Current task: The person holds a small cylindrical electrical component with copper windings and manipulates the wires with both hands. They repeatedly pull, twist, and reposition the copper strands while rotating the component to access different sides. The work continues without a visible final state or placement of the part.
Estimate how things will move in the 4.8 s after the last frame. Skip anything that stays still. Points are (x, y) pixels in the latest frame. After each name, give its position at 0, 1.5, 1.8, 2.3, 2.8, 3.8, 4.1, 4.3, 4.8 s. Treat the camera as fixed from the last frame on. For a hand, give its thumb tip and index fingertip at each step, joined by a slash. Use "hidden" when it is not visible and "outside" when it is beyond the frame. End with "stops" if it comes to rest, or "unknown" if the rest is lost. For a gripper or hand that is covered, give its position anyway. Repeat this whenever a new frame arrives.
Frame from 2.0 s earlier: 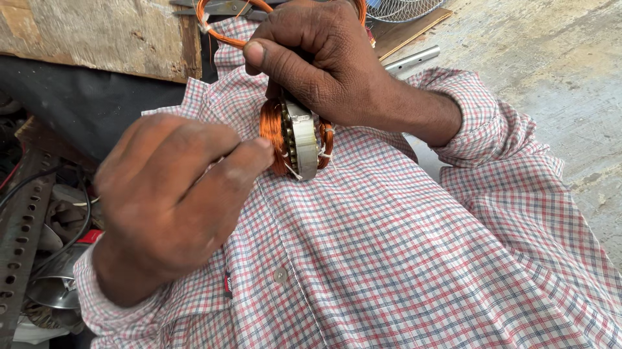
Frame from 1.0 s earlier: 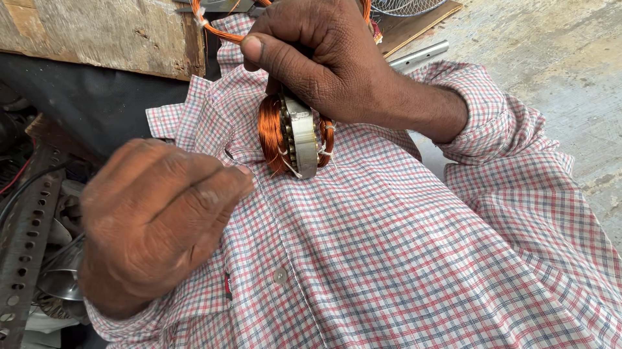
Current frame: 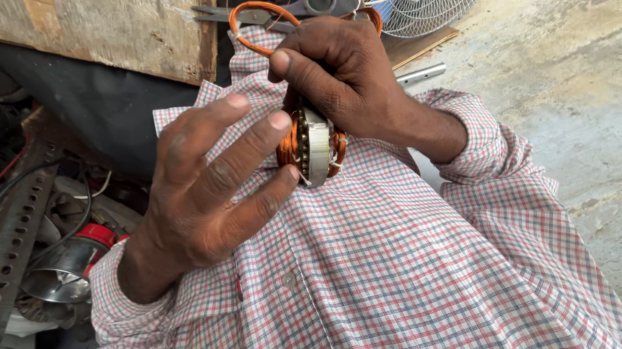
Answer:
metal stator with copper windings: (312, 146) (344, 155) (361, 147) (410, 120) (452, 105) (471, 97) (470, 76) (433, 99) (423, 112)
looped copper wire coils: (269, 29) outside outside outside outside outside outside outside outside
left hand: (287, 189)/(287, 180) (314, 201)/(278, 182) (334, 195)/(296, 190) (352, 147)/(347, 110) (387, 190)/(369, 157) unknown
right hand: (281, 64)/(285, 78) (321, 8)/(315, 43) outside/(327, 30) outside outside outside outside outside outside

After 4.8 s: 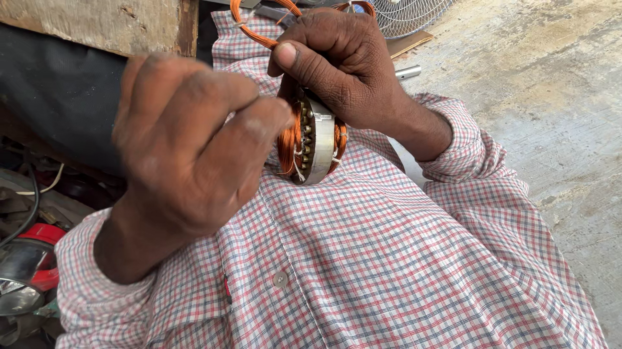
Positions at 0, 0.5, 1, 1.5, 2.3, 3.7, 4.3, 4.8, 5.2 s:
metal stator with copper windings: (312, 141) (309, 144) (315, 148) (342, 133) (358, 130) (421, 96) (402, 111) (379, 116) (352, 120)
looped copper wire coils: (267, 21) (268, 28) (269, 35) (302, 13) outside outside outside outside outside
left hand: (278, 113)/(272, 106) (277, 176)/(277, 171) (304, 166)/(291, 150) (343, 192)/(314, 144) (336, 155)/(326, 95) (449, 142)/(483, 95) (404, 127)/(421, 89) (380, 101)/(386, 85) (383, 113)/(402, 104)
right hand: (288, 52)/(285, 71) (288, 58)/(283, 80) (295, 66)/(287, 80) (323, 48)/(309, 68) (349, 36)/(330, 54) (380, 21)/(355, 55) (334, 18)/(318, 48) (317, 32)/(300, 49) (314, 33)/(299, 51)

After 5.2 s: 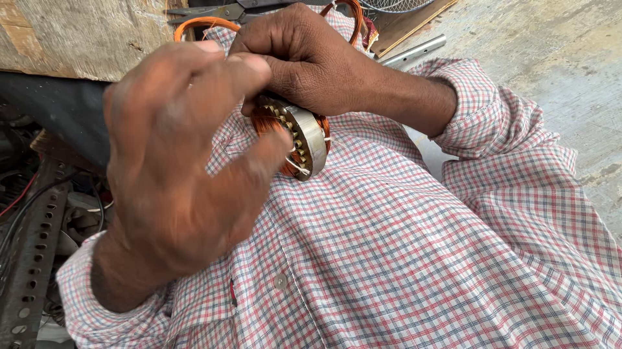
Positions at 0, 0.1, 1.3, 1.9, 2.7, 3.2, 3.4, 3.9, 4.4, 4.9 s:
metal stator with copper windings: (295, 137) (303, 143) (318, 128) (319, 118) (330, 134) (330, 135) (326, 131) (325, 122) (331, 117) (320, 113)
looped copper wire coils: (209, 29) (216, 39) (278, 14) outside (292, 14) (289, 10) (288, 9) outside outside outside
left hand: (280, 143)/(287, 136) (301, 169)/(284, 162) (319, 175)/(310, 159) (296, 163)/(294, 151) (305, 155)/(305, 139) (311, 158)/(309, 140) (295, 155)/(291, 150) (288, 170)/(291, 142) (291, 115)/(287, 108) (279, 136)/(266, 130)
right hand: (235, 70)/(238, 81) (239, 65)/(245, 83) (295, 48)/(291, 60) (295, 33)/(288, 48) (310, 47)/(300, 64) (309, 46)/(300, 57) (308, 43)/(297, 55) (301, 32)/(294, 50) (307, 23)/(305, 39) (299, 17)/(293, 27)

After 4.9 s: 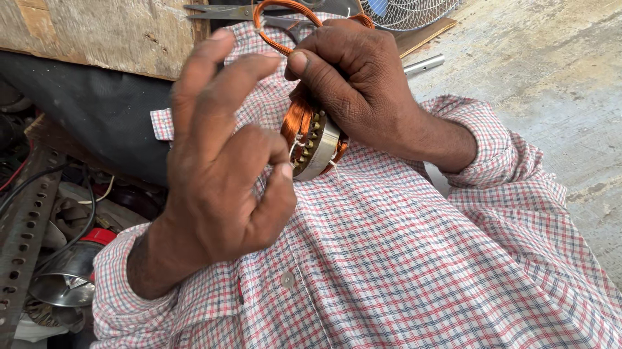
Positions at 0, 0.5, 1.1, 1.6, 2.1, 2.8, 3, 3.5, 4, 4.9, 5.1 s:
metal stator with copper windings: (314, 140) (317, 136) (314, 137) (318, 131) (320, 127) (315, 131) (315, 131) (324, 142) (316, 117) (333, 127) (342, 135)
looped copper wire coils: (288, 26) (290, 25) (291, 20) (291, 10) (293, 6) outside outside outside outside (306, 2) (318, 14)
left hand: (279, 158)/(268, 153) (297, 151)/(279, 156) (258, 240)/(241, 225) (301, 166)/(284, 160) (301, 157)/(281, 159) (289, 132)/(274, 108) (325, 135)/(297, 103) (294, 109)/(267, 117) (203, 27)/(189, 49) (184, 83)/(169, 65) (209, 75)/(196, 55)
right hand: (301, 60)/(295, 65) (302, 58)/(298, 63) (303, 56)/(304, 65) (303, 48)/(304, 58) (305, 42)/(308, 53) (288, 23)/(278, 28) (286, 21)/(274, 26) (289, 27)/(273, 30) (290, 15)/(288, 32) (316, 43)/(311, 54) (330, 58)/(320, 64)

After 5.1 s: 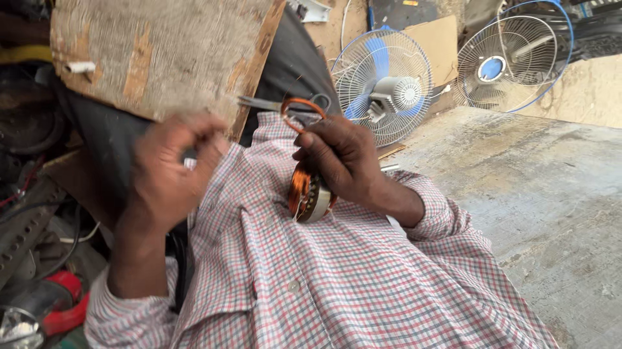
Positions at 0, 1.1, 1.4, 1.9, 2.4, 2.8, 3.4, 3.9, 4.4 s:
metal stator with copper windings: (311, 193) (343, 209) (337, 202) (340, 203) (342, 208) (339, 205) (341, 197) (303, 178) (288, 150)
looped copper wire coils: (303, 114) (319, 130) (323, 134) (328, 138) (333, 140) (336, 135) (335, 127) (376, 114) (468, 105)
left hand: (225, 136)/(221, 123) (352, 162)/(355, 125) (332, 193)/(328, 173) (309, 271)/(317, 251) (283, 183)/(289, 174) (329, 208)/(328, 209) (341, 228)/(335, 201) (310, 216)/(313, 180) (296, 178)/(296, 159)
right hand: (308, 139)/(301, 144) (329, 165)/(327, 151) (328, 156)/(327, 152) (330, 160)/(330, 158) (334, 164)/(335, 160) (337, 155)/(333, 153) (336, 146)/(331, 147) (379, 116)/(373, 119) (502, 96)/(483, 98)

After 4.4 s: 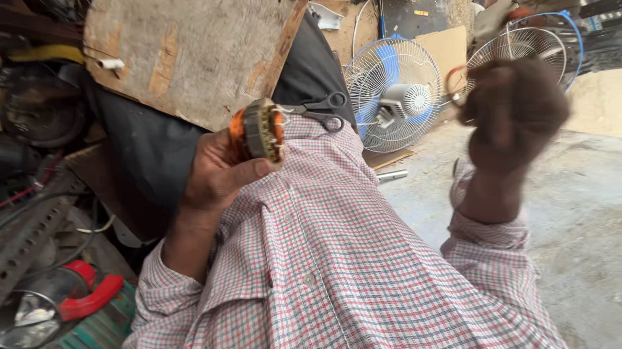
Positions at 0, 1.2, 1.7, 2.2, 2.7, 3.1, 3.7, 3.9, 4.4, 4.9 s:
metal stator with copper windings: (259, 133) (290, 140) (282, 145) (278, 141) (265, 139) (276, 133) (312, 164) (308, 167) (276, 199) (336, 239)
looped copper wire coils: (463, 85) (384, 95) (365, 112) (362, 109) (354, 103) (377, 93) (398, 78) (397, 87) (405, 104) (437, 106)
left hand: (268, 164)/(270, 144) (246, 168)/(291, 161) (236, 166)/(274, 174) (231, 166)/(266, 172) (256, 175)/(272, 167) (277, 168)/(272, 147) (259, 154)/(274, 129) (279, 162)/(278, 124) (249, 201)/(290, 193) (313, 223)/(333, 222)
right hand: (501, 71)/(481, 77) (378, 110)/(378, 109) (358, 126)/(361, 121) (353, 125)/(358, 118) (348, 119)/(348, 116) (373, 103)/(369, 109) (387, 100)/(387, 96) (389, 103)/(390, 102) (384, 134)/(388, 124) (428, 149)/(428, 135)

